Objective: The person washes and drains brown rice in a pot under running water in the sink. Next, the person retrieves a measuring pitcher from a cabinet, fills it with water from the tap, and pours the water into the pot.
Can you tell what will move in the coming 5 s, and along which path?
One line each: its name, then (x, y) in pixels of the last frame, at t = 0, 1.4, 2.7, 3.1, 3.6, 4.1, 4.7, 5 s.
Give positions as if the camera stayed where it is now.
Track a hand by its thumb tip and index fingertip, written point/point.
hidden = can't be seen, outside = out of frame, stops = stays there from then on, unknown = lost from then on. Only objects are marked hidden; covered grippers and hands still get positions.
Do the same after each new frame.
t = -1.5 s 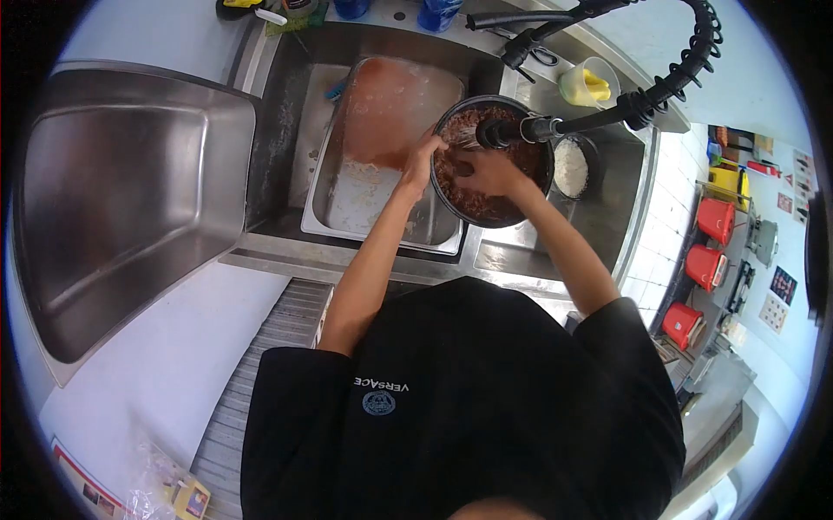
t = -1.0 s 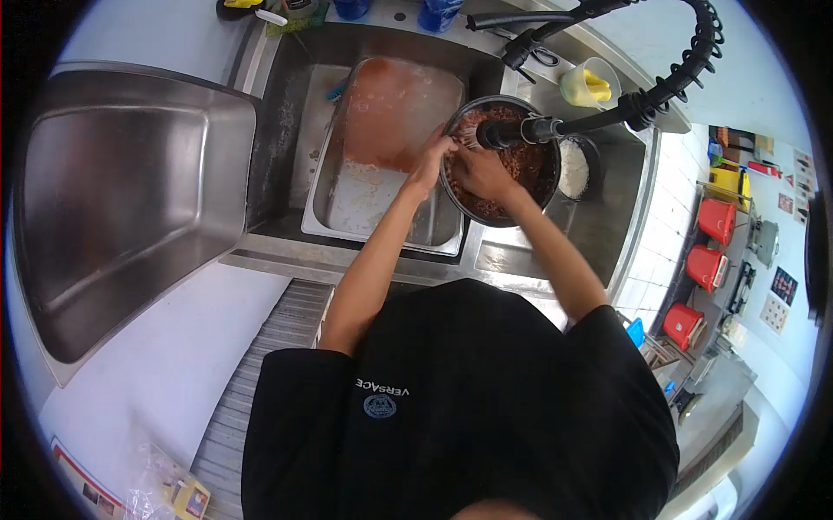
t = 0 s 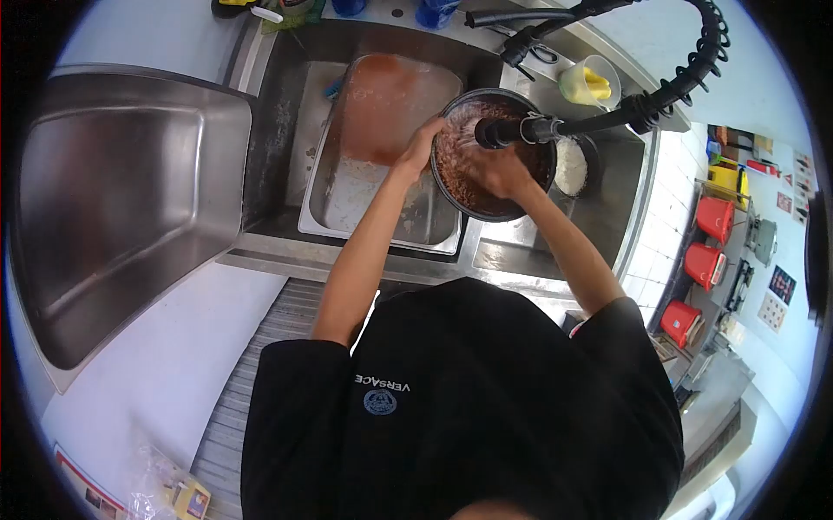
left hand: (445, 119)/(456, 131) (440, 118)/(449, 126) (437, 131)/(443, 135) stops
right hand: (469, 166)/(471, 153) (445, 147)/(447, 133) (459, 140)/(466, 114) (456, 176)/(451, 153) (487, 166)/(505, 155) (458, 170)/(459, 141) (479, 178)/(477, 169) (482, 167)/(479, 165)

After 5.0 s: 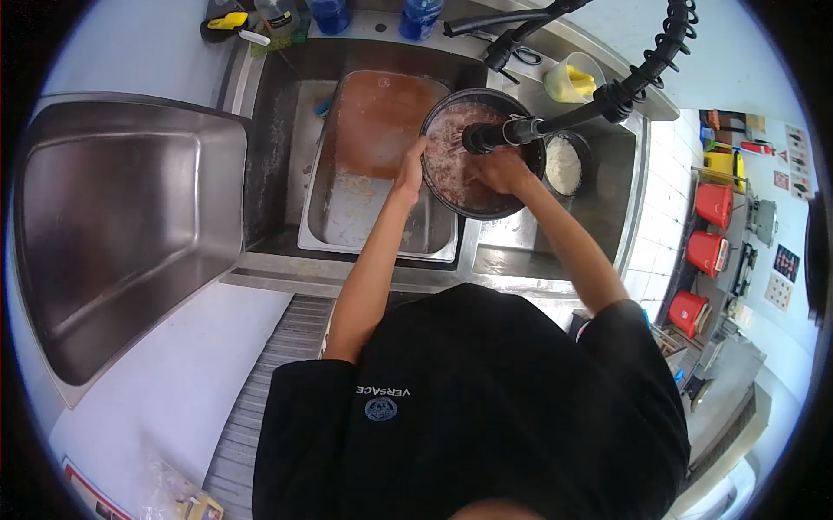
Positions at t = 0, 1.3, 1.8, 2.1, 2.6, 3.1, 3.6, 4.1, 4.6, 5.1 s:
right hand: (473, 173)/(470, 171) (458, 163)/(456, 135) (457, 162)/(451, 132) (447, 162)/(439, 138) (464, 145)/(461, 124) (448, 170)/(456, 148) (478, 169)/(493, 160) (457, 167)/(464, 145) (468, 177)/(473, 173) (468, 170)/(465, 151)

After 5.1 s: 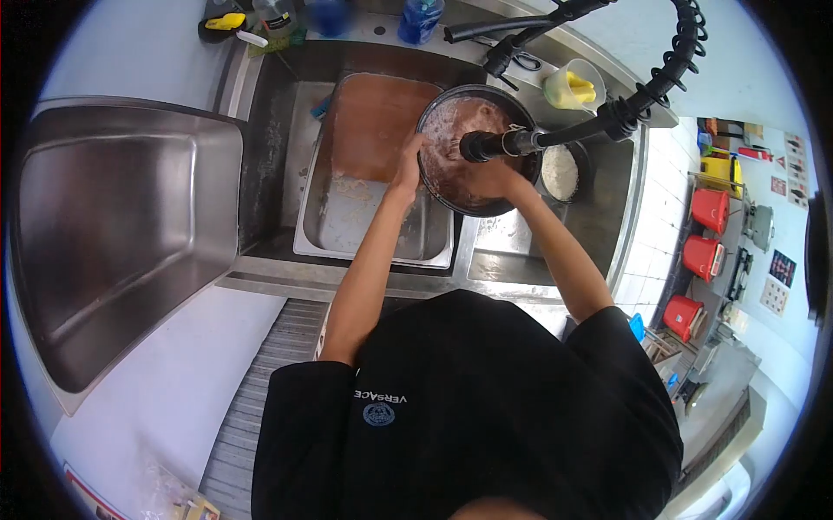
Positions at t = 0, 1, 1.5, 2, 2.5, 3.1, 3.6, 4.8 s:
black pot of brown rice: (479, 149) (460, 160) (376, 200) (333, 233) (334, 240) stops
left hand: (422, 135)/(435, 140) (404, 165)/(415, 161) (332, 241)/(318, 205) (303, 286)/(266, 257) (304, 291)/(267, 267) (302, 285)/(261, 267) (303, 283)/(262, 267) (305, 279)/(262, 263)
right hand: (465, 177)/(462, 158) (505, 157)/(507, 140) (430, 151)/(420, 140) (371, 170)/(359, 164) (370, 177)/(361, 172) (372, 181)/(362, 175) stops

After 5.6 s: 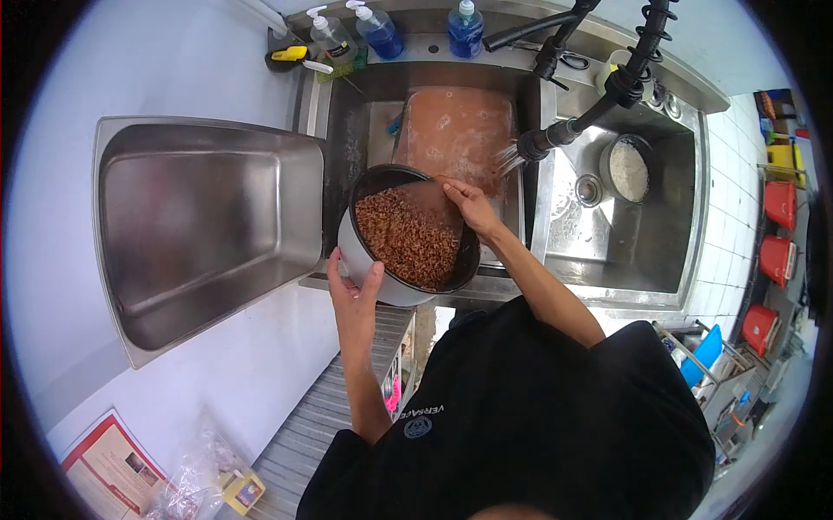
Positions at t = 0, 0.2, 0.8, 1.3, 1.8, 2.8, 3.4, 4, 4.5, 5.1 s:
black pot of brown rice: (410, 234) (410, 233) (432, 224) (515, 177) (543, 172) (546, 173) (538, 163) (529, 152) (542, 152) (547, 153)
left hand: (378, 264)/(340, 251) (380, 264)/(339, 252) (393, 243)/(362, 235) (475, 192)/(480, 186) (508, 192)/(496, 154) (502, 168)/(501, 149) (487, 154)/(497, 158) (487, 131)/(496, 135) (484, 130)/(499, 136) (491, 136)/(510, 140)
right hand: (446, 186)/(435, 182) (446, 186)/(435, 183) (476, 183)/(467, 179) (572, 161)/(574, 147) (532, 171)/(545, 144) (519, 168)/(522, 151) (535, 176)/(530, 158) (495, 163)/(512, 139) (508, 164)/(510, 153) (527, 147)/(532, 129)

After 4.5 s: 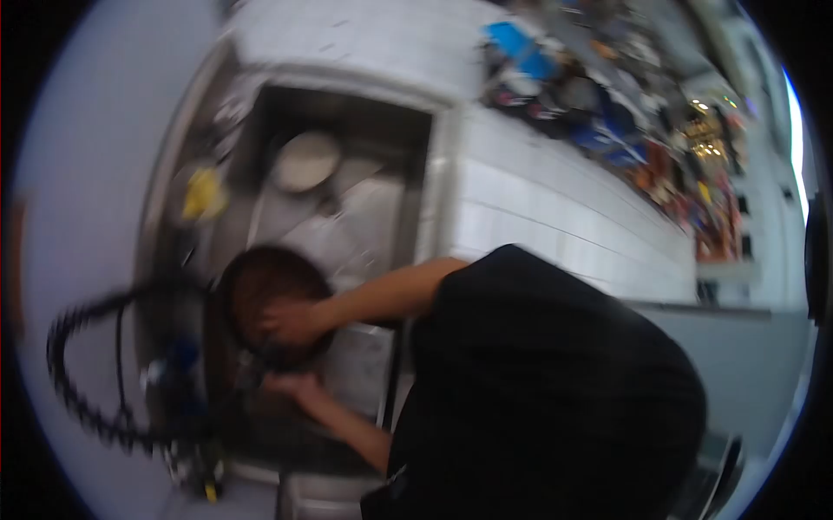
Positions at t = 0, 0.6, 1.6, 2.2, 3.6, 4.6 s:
black pot of brown rice: (276, 307) (276, 304) (279, 306) (261, 315) stops
left hand: (261, 373)/(265, 351) (265, 364)/(267, 340) (267, 355)/(272, 350) (256, 361)/(261, 348) (268, 351)/(261, 333) (266, 352)/(256, 336)
right hand: (290, 341)/(280, 337) (271, 337)/(254, 327) (298, 352)/(266, 347) (299, 338)/(279, 329) (266, 314)/(245, 321) (308, 306)/(279, 318)

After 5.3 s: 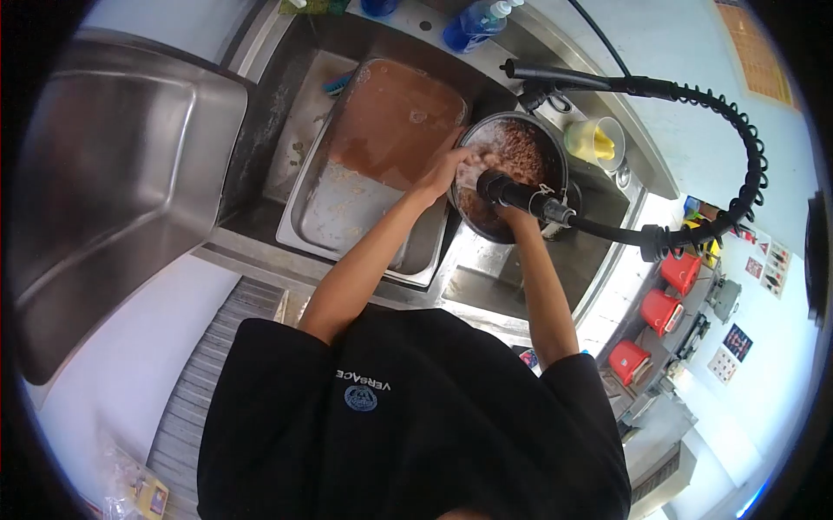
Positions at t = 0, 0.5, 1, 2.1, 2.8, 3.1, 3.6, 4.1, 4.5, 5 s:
right hand: (490, 197)/(489, 181) (479, 190)/(481, 170) (510, 156)/(520, 142) (485, 197)/(490, 166) (477, 206)/(482, 191) (494, 138)/(501, 126) (483, 160)/(484, 139) (481, 160)/(506, 142) (476, 186)/(478, 158) (488, 208)/(493, 178)

